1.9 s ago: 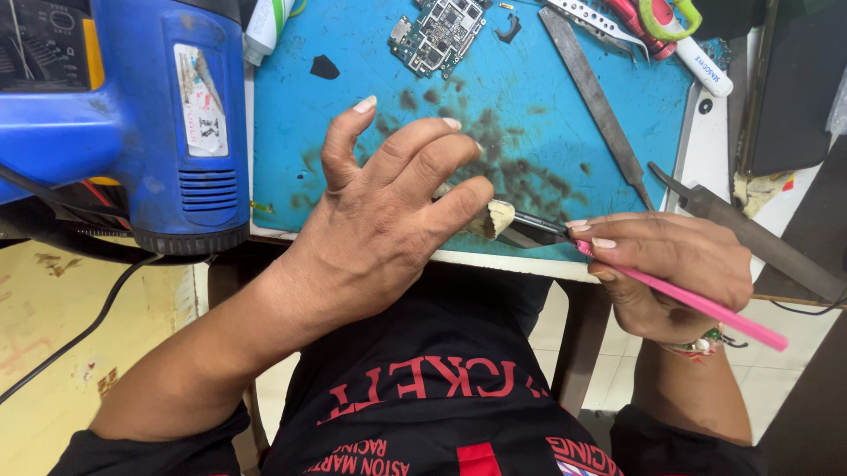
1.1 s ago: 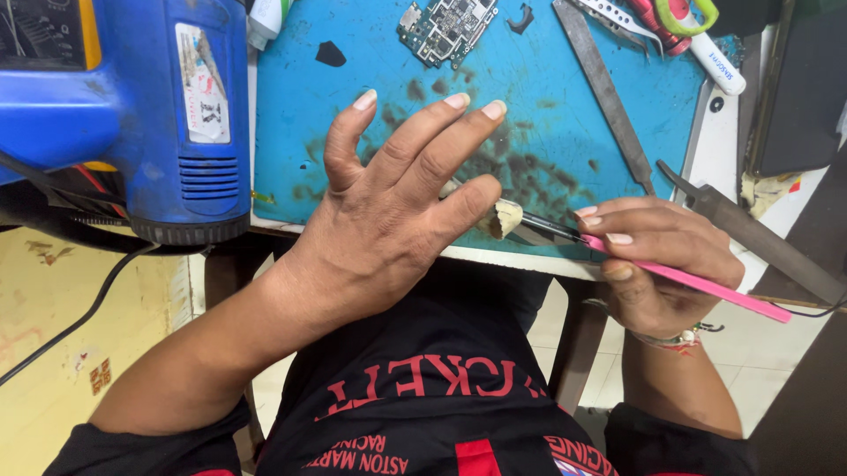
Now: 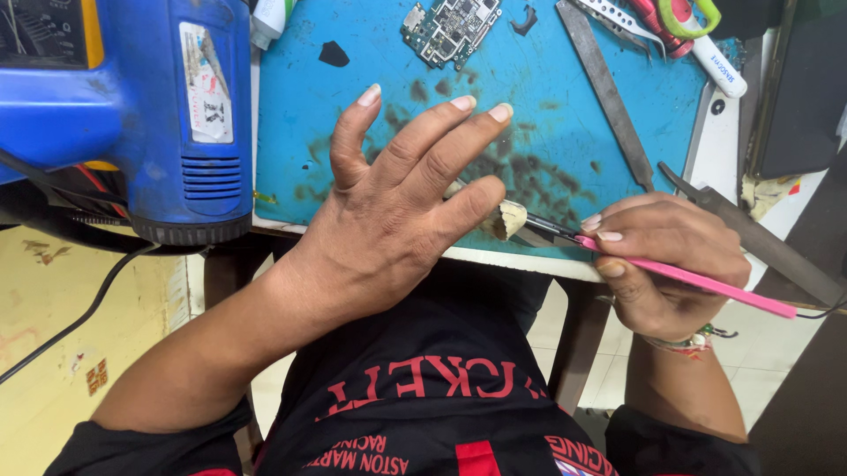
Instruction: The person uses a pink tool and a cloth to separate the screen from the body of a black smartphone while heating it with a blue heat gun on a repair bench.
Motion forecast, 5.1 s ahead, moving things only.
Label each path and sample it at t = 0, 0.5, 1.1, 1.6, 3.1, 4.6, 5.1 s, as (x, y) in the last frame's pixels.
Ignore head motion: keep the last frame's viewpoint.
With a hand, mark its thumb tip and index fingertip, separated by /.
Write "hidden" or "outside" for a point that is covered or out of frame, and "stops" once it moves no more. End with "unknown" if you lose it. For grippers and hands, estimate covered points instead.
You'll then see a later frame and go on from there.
pink utility knife: (686, 278) (656, 300) (675, 267) (683, 114) (651, 36) (750, 236) (640, 341)
black smartphone: (520, 223) (517, 218) (520, 206) (518, 162) (508, 171) (504, 204) (511, 215)
stained cream cloth: (504, 217) (503, 214) (493, 201) (479, 148) (434, 122) (437, 147) (432, 155)
left hand: (437, 195)/(478, 198) (447, 194)/(482, 195) (456, 194)/(482, 177) (474, 199)/(498, 107) (501, 224)/(527, 121) (521, 223)/(525, 216) (521, 221)/(525, 220)
right hand: (597, 258)/(606, 236) (573, 246)/(593, 240) (583, 219)/(600, 208) (590, 157)/(590, 135) (564, 138)/(562, 137) (622, 225)/(623, 206) (592, 266)/(590, 247)

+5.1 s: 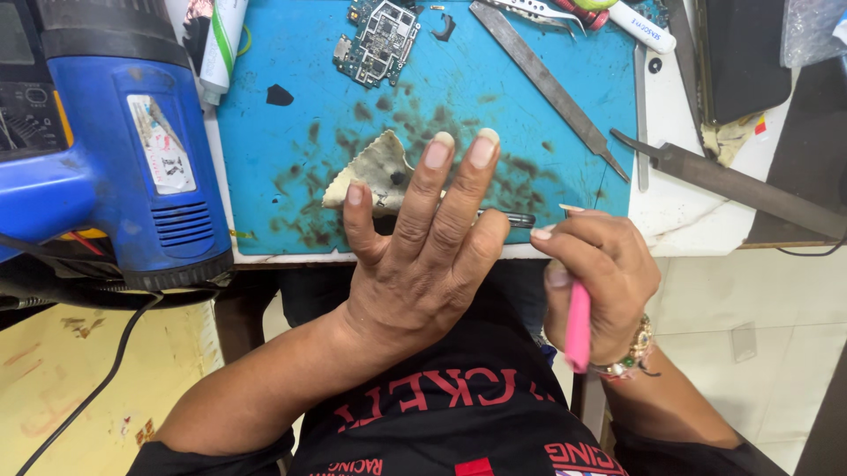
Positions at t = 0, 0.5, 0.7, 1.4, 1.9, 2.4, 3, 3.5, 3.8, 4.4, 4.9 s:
pink utility knife: (578, 317) (518, 280) (525, 272) (547, 275) (553, 276) (483, 264) (564, 125) (598, 123) stops
black smartphone: (463, 218) (462, 222) (462, 224) (453, 228) (448, 232) (446, 228) (446, 228) (509, 239) (504, 253) (459, 239) (456, 240)
stained cream cloth: (377, 176) (376, 176) (374, 179) (385, 189) (382, 191) (396, 194) (389, 192) (396, 197) (401, 200) (412, 206) (403, 205)
left hand: (473, 222)/(479, 221) (464, 222)/(479, 224) (466, 227)/(480, 222) (435, 236)/(436, 219) (420, 230)/(426, 234) (433, 236)/(425, 230) (453, 253)/(418, 213) unknown
right hand: (553, 254)/(546, 236) (537, 254)/(530, 229) (535, 249)/(532, 230) (539, 254)/(535, 239) (537, 263)/(530, 245) (506, 263)/(497, 236) (575, 228)/(605, 202) (546, 264)/(564, 256) (563, 262)/(564, 268) (606, 245)/(614, 227) (579, 157)/(628, 121)

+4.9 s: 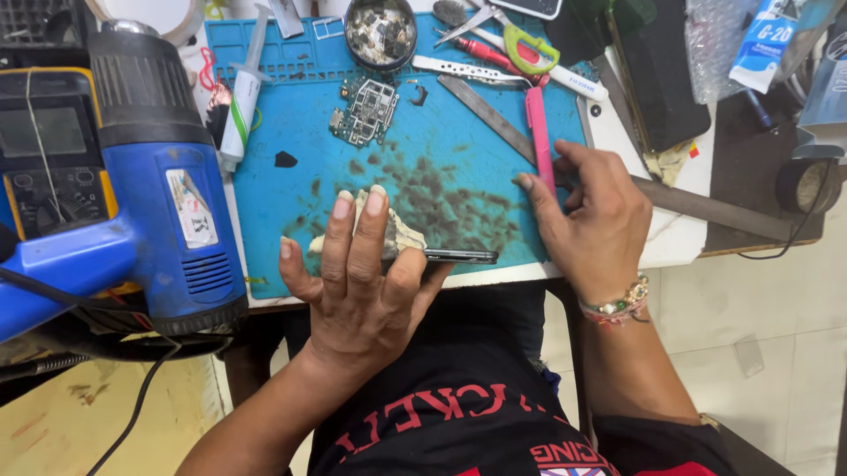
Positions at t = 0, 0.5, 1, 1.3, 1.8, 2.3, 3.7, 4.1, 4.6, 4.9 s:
pink utility knife: (540, 139) (631, 264) (590, 295) (564, 299) (578, 289) (589, 285) (595, 286) (584, 291) stops
black smartphone: (431, 257) (432, 256) (433, 259) (431, 256) (430, 255) (436, 254) (447, 253) stops
left hand: (443, 260)/(412, 252) (435, 267)/(412, 259) (436, 267)/(411, 262) (435, 267)/(409, 260) (432, 263)/(410, 258) (438, 268)/(413, 255) (452, 267)/(424, 251) stops
right hand: (527, 181)/(560, 147) (574, 249)/(592, 232) (553, 288)/(562, 267) (514, 295)/(529, 270) (528, 288)/(542, 267) (544, 289)/(558, 263) (561, 279)/(580, 266) (553, 289)/(573, 273) (554, 282)/(574, 269) (561, 291)/(580, 274)

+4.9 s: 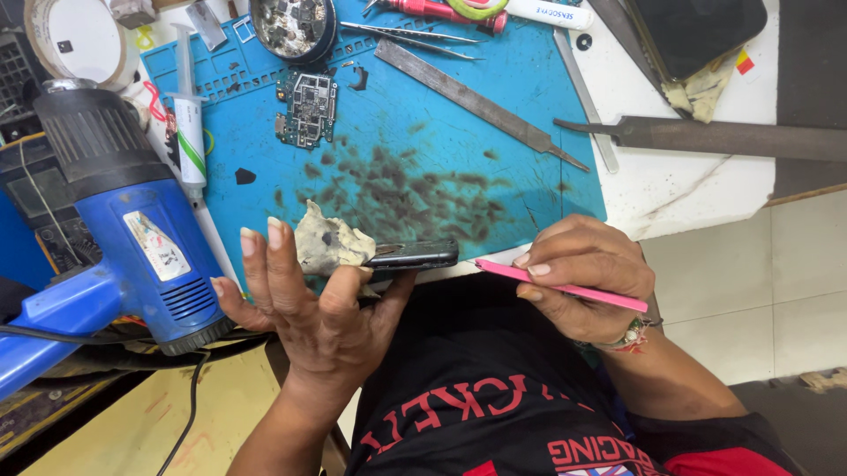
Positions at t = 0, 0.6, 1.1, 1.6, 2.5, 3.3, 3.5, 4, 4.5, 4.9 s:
pink utility knife: (561, 284) (552, 284) (550, 285) (613, 278) (474, 255) (344, 352) (344, 415) (436, 436) (469, 465) (447, 435)
black smartphone: (389, 259) (389, 258) (388, 258) (387, 260) (371, 253) (301, 305) (298, 328) (307, 336) stops
stained cream cloth: (328, 243) (329, 244) (328, 243) (326, 242) (250, 257) (257, 280) (259, 286) (243, 296) stops
left hand: (410, 271)/(353, 266) (412, 270)/(352, 266) (409, 269)/(350, 264) (408, 269)/(347, 263) (390, 274)/(319, 253) (389, 299)/(264, 280) (379, 313)/(264, 309) (381, 325)/(238, 331) (390, 322)/(228, 331) (391, 321)/(230, 328)
right hand: (517, 291)/(536, 271) (510, 281)/(525, 269) (510, 274)/(521, 265) (556, 269)/(541, 256) (421, 253)/(438, 238) (313, 327)/(318, 310) (315, 365)/(309, 348) (394, 363)/(398, 352) (412, 463)/(447, 375) (392, 413)/(414, 364)

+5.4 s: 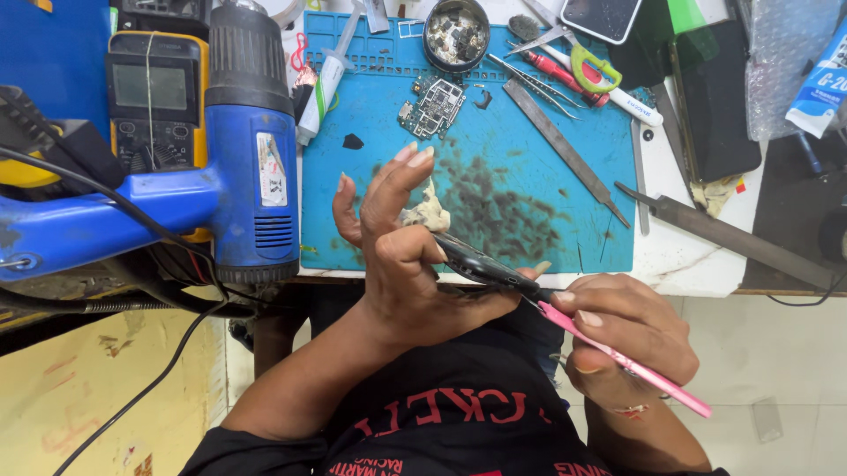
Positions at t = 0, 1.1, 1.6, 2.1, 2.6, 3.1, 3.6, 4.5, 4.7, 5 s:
pink utility knife: (622, 360) (584, 299) (581, 275) (588, 359) (566, 345) (527, 363) (478, 291) (432, 315) (456, 316) (440, 319)
black smartphone: (476, 264) (468, 253) (475, 254) (475, 258) (480, 270) (472, 256) (441, 191) (380, 203) (390, 207) (390, 211)
stained cream cloth: (426, 212) (421, 208) (421, 206) (423, 210) (425, 225) (417, 215) (389, 209) (364, 193) (358, 189) (349, 183)
left hand: (533, 274)/(438, 225) (532, 256)/(426, 222) (526, 253)/(428, 223) (536, 260)/(432, 228) (521, 264)/(448, 252) (529, 263)/(426, 232) (478, 232)/(432, 212) (437, 231)/(392, 200) (442, 227)/(387, 201) (430, 217)/(383, 199)
right hand: (584, 363)/(584, 309) (573, 323)/(559, 284) (588, 294)/(567, 253) (556, 286)/(556, 288) (546, 298)/(538, 287) (535, 294)/(535, 273) (490, 244)/(489, 213) (443, 247)/(433, 229) (459, 257)/(449, 233) (450, 259)/(441, 234)

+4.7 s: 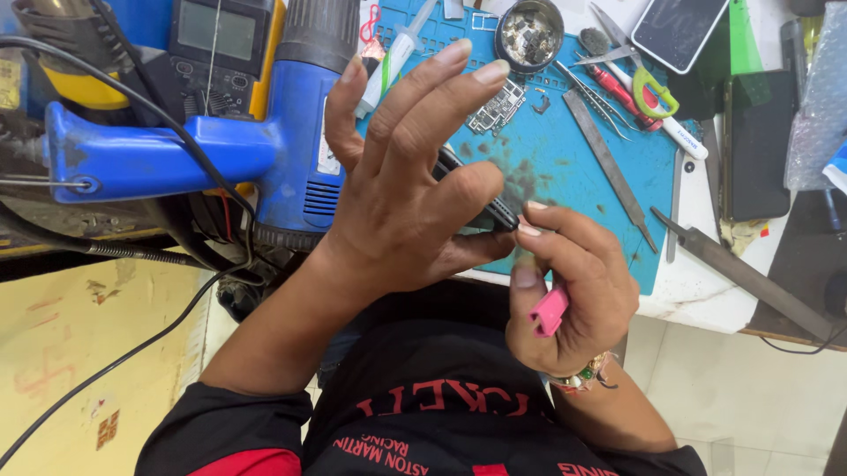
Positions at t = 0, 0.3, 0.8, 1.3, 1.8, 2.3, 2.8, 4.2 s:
pink utility knife: (549, 312) (532, 313) (512, 307) (519, 275) (704, 283) (619, 288) (591, 292) (543, 216)
black smartphone: (474, 192) (475, 196) (477, 197) (478, 198) (479, 202) (482, 200) (487, 197) (506, 223)
blue heat gun: (296, 140) (296, 140) (296, 140) (296, 140) (296, 140) (296, 140) (296, 140) (293, 157)
left hand: (528, 221)/(477, 185) (521, 209)/(474, 182) (514, 210)/(476, 185) (517, 211)/(483, 192) (512, 221)/(485, 206) (527, 216)/(485, 202) (515, 208)/(486, 195) (539, 211)/(500, 192)
right hand: (530, 254)/(530, 228) (521, 255)/(523, 228) (518, 250)/(524, 220) (525, 235)/(528, 207) (648, 270)/(615, 232) (576, 289)/(581, 249) (554, 285)/(567, 255) (180, 156)/(141, 186)

